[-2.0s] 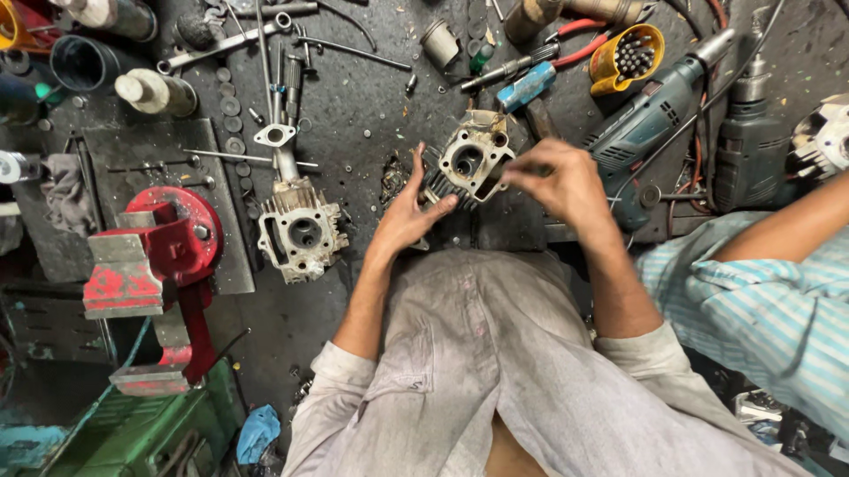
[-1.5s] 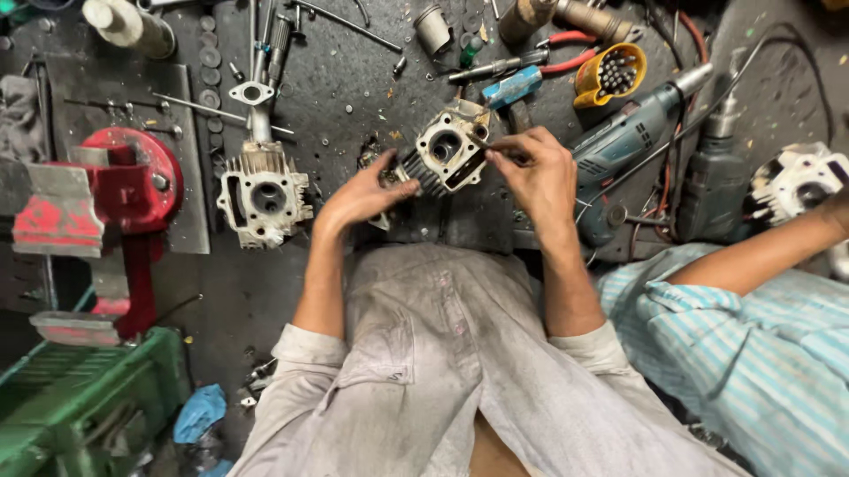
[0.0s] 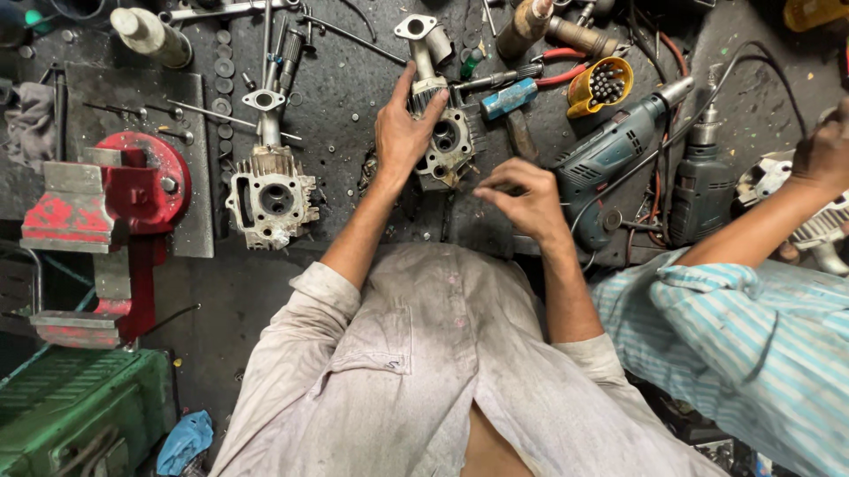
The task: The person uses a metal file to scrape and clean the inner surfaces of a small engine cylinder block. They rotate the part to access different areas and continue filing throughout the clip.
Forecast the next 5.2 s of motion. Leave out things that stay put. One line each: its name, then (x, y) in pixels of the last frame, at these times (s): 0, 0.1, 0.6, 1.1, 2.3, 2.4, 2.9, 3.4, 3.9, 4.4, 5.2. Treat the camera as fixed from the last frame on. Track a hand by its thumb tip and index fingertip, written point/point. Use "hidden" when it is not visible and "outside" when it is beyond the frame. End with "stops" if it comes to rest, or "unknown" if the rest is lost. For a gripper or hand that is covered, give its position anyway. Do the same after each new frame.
flat metal file: (488, 189) (489, 186) (489, 156) (490, 169) (483, 157) (479, 181) (479, 172) (503, 137) (483, 168) (488, 144) (479, 147)
left hand: (452, 88)/(410, 51) (453, 85)/(411, 48) (454, 84)/(412, 48) (453, 84)/(411, 47) (470, 112)/(450, 71) (467, 106)/(448, 70) (453, 83)/(447, 69) (449, 80)/(442, 75) (446, 82)/(441, 77) (446, 79)/(442, 67) (436, 81)/(420, 49)
right hand: (477, 191)/(484, 182) (478, 192)/(485, 180) (490, 156)/(499, 149) (479, 167)/(487, 161) (480, 158)/(491, 150) (472, 184)/(479, 173) (469, 176)/(479, 165) (497, 140)/(508, 134) (473, 175)/(477, 163) (480, 148)/(492, 136) (465, 155)/(482, 148)

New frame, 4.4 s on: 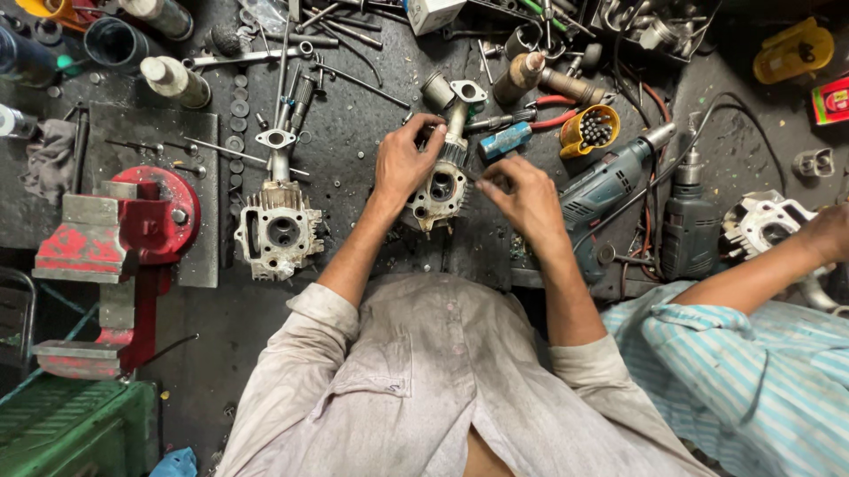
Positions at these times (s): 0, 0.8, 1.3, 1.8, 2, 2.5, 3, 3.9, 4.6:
small engine cylinder block with intake pipe: (440, 184) (437, 182) (437, 182) (440, 182) (440, 182) (440, 181) (442, 181) (430, 184) (430, 205)
flat metal file: (486, 182) (477, 184) (473, 200) (478, 204) (474, 206) (478, 185) (479, 189) (501, 227) (464, 219)
left hand: (445, 122)/(442, 110) (436, 123)/(422, 95) (437, 126)/(431, 115) (439, 126)/(435, 118) (439, 126)/(434, 120) (441, 125)/(437, 119) (444, 124)/(441, 117) (402, 177)/(394, 164) (433, 195)/(423, 163)
right hand: (478, 185)/(489, 175) (464, 192)/(480, 185) (457, 204)/(474, 194) (463, 206)/(479, 199) (459, 212)/(473, 204) (469, 193)/(488, 187) (466, 203)/(486, 192) (491, 231)/(497, 227) (456, 221)/(466, 214)

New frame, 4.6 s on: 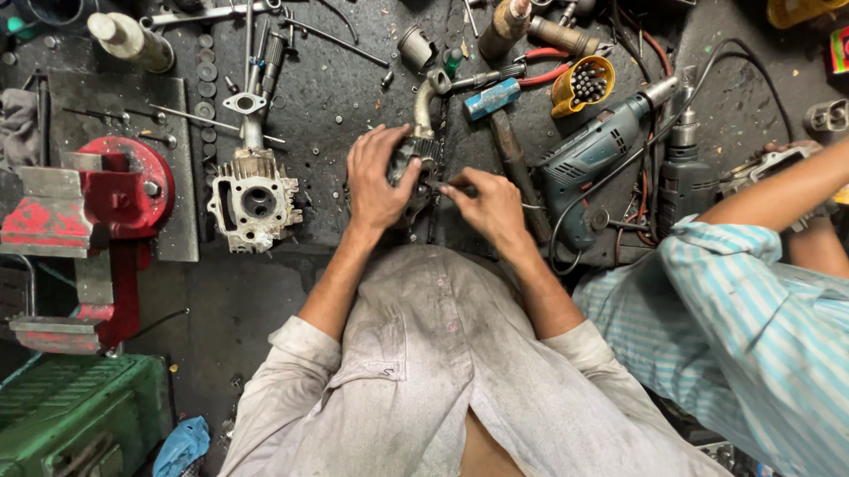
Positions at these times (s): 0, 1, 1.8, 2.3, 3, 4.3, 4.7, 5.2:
flat metal file: (454, 187) (455, 179) (459, 181) (454, 193) (459, 187) (470, 192) (467, 186) (461, 195)
left hand: (419, 162)/(408, 127) (425, 157)/(419, 127) (428, 158)/(422, 128) (427, 160)/(422, 131) stops
right hand: (444, 189)/(456, 181) (453, 186)/(465, 180) (454, 188)/(466, 185) (449, 199)/(464, 191) (452, 197)/(471, 191) (457, 200)/(475, 190) (462, 188)/(476, 183) (449, 199)/(471, 184)

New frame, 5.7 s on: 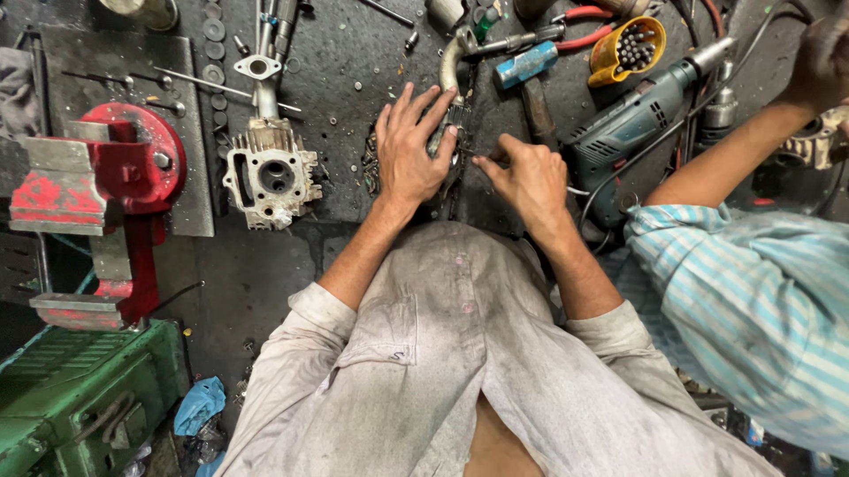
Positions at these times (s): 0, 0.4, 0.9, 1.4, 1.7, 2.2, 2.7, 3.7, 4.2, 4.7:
flat metal file: (486, 158) (488, 151) (485, 155) (475, 160) (480, 155) (496, 142) (519, 172) (523, 146) (532, 140) (534, 146)
left hand: (453, 131)/(451, 89) (453, 130)/(446, 88) (451, 132)/(444, 88) (448, 132)/(443, 88) (444, 132)/(443, 87) (450, 130)/(447, 91) (431, 63)/(425, 51) (450, 133)/(440, 88) (451, 137)/(450, 91) (450, 137)/(447, 94)
right hand: (475, 162)/(505, 159) (478, 157)/(504, 156) (480, 161)/(497, 153) (469, 164)/(487, 163) (462, 159)/(480, 159) (502, 142)/(496, 154) (527, 182)/(511, 155) (477, 150)/(486, 151) (494, 140)/(499, 150) (496, 147)/(496, 156)

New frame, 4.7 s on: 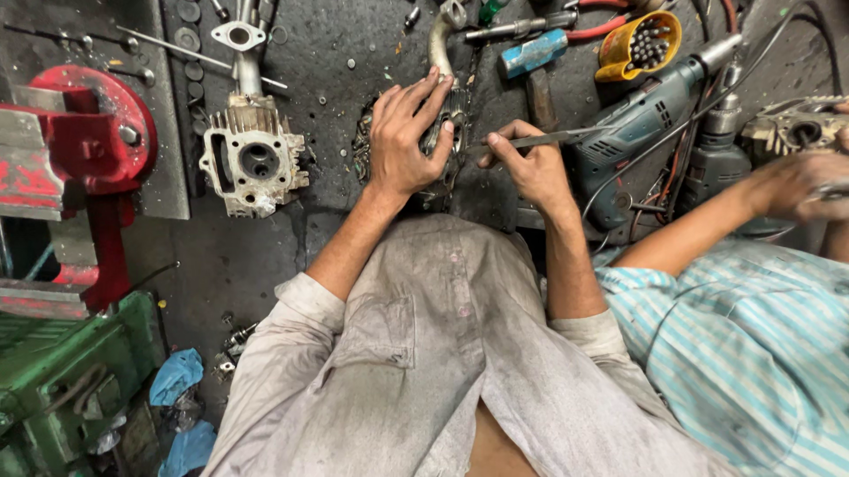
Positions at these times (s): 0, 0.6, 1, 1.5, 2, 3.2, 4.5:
flat metal file: (531, 140) (525, 145) (522, 145) (513, 156) (521, 150) (516, 139) (500, 149)
right hand: (491, 139)/(491, 147) (486, 143)/(489, 153) (482, 151)/(485, 154) (469, 152)/(475, 149) (484, 147)/(481, 150) (481, 143)/(478, 142) (466, 144)/(468, 144)

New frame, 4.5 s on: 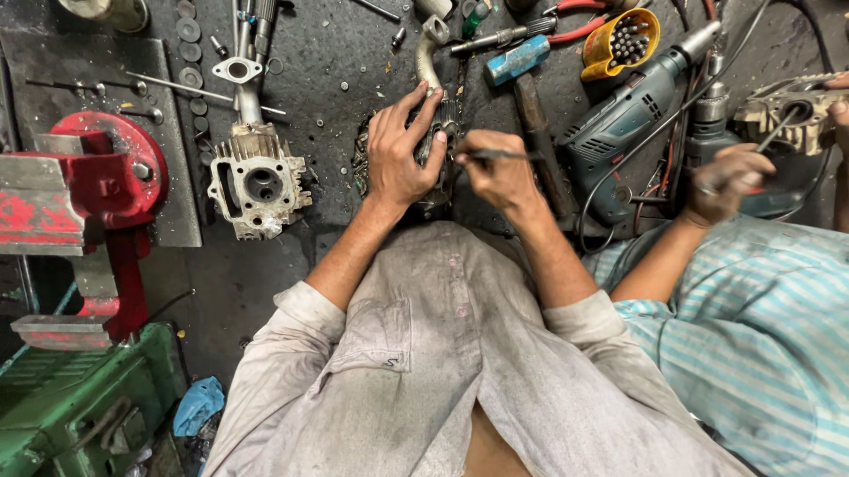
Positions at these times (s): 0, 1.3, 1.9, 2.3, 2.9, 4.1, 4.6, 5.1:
flat metal file: (496, 155) (528, 151) (526, 142) (514, 146) (518, 143) (525, 133) (537, 131) (521, 129)
left hand: (440, 137)/(438, 91) (438, 134)/(436, 89) (440, 137)/(439, 90) (440, 135)/(438, 90) (441, 134)/(438, 87) (443, 129)/(439, 82) (445, 127)/(440, 81) (450, 113)/(440, 72)
right hand: (463, 153)/(465, 152) (492, 149)/(490, 149) (483, 151)/(485, 151) (475, 153)/(475, 143) (506, 128)/(481, 149) (523, 98)/(508, 137) (539, 86)/(525, 134) (525, 67)/(519, 117)

